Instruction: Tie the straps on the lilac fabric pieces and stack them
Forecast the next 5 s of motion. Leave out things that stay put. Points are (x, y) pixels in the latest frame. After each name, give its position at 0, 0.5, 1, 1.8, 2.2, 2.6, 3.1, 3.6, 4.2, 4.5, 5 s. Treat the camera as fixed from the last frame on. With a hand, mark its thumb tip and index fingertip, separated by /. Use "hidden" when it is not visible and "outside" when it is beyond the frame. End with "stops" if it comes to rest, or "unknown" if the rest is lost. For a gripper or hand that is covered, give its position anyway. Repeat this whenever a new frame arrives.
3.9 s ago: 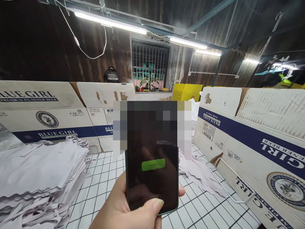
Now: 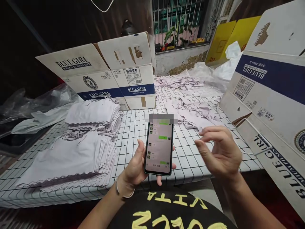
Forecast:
black smartphone: (159, 146) (161, 146) (153, 142) (148, 140) (110, 150) hidden hidden hidden hidden hidden hidden
lilac fabric piece with straps: (177, 111) (177, 111) (177, 111) (177, 111) (177, 111) (177, 111) (177, 111) (180, 105) (210, 101) (197, 96) (166, 125)
left hand: (141, 138)/(169, 141) (145, 140)/(170, 146) (135, 138)/(162, 140) (129, 137)/(156, 136) (88, 151)/(120, 145) unknown
right hand: (196, 143)/(202, 140) (157, 142)/(157, 123) (162, 177)/(162, 163) (151, 181)/(148, 167) (163, 168)/(158, 160) unknown

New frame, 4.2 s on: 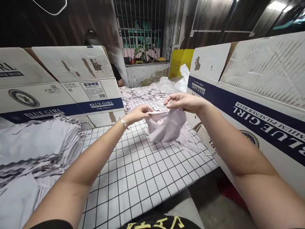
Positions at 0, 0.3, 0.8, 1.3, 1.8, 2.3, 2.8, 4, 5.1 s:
lilac fabric piece with straps: (165, 125) (155, 116) (137, 143) (136, 138) (132, 125) (126, 116) (143, 155) (136, 156) (135, 184)
left hand: (153, 116)/(153, 112) (157, 115)/(146, 102) (129, 141)/(126, 134) (120, 130)/(122, 128) (101, 121)/(102, 120) (95, 134)/(96, 131) (107, 171)/(114, 164) (100, 177)/(99, 182) (105, 185)/(100, 187)
right hand: (166, 107)/(164, 104) (139, 97)/(142, 93) (144, 147)/(148, 142) (148, 143)/(148, 140) (159, 113)/(159, 113) (159, 120)/(159, 121) (124, 170)/(127, 163) (164, 149)/(163, 146) (154, 191)/(145, 171)

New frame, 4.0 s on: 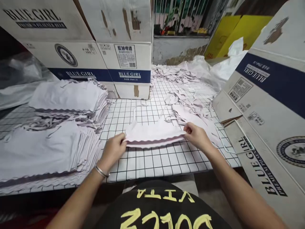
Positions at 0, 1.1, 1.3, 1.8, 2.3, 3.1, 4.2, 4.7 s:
lilac fabric piece with straps: (153, 134) (151, 154) (150, 154) (151, 152) (152, 154) (149, 156) stops
left hand: (124, 140)/(123, 143) (129, 147)/(124, 147) (137, 118)/(132, 119) (144, 105)/(143, 106) (140, 115)/(143, 115) (138, 148)/(132, 145) (142, 148)/(139, 151) (142, 147)/(137, 151)
right hand: (186, 134)/(185, 131) (172, 166)/(165, 147) (142, 172)/(136, 150) (141, 175)/(134, 154) (151, 116)/(148, 118) (143, 129)/(143, 128) (143, 146)/(142, 143) (138, 146)/(141, 143)

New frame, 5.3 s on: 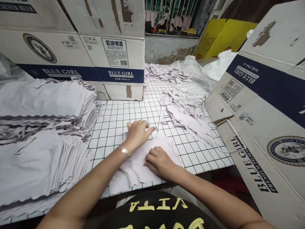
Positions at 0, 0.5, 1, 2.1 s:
lilac fabric piece with straps: (143, 162) (153, 159) (153, 163) (148, 163)
left hand: (153, 131)/(147, 133) (167, 100)/(168, 102) (170, 120)/(178, 122) (158, 151)/(156, 154)
right hand: (145, 163)/(148, 162) (147, 169)/(147, 166) (180, 124)/(173, 125) (161, 146)/(162, 146)

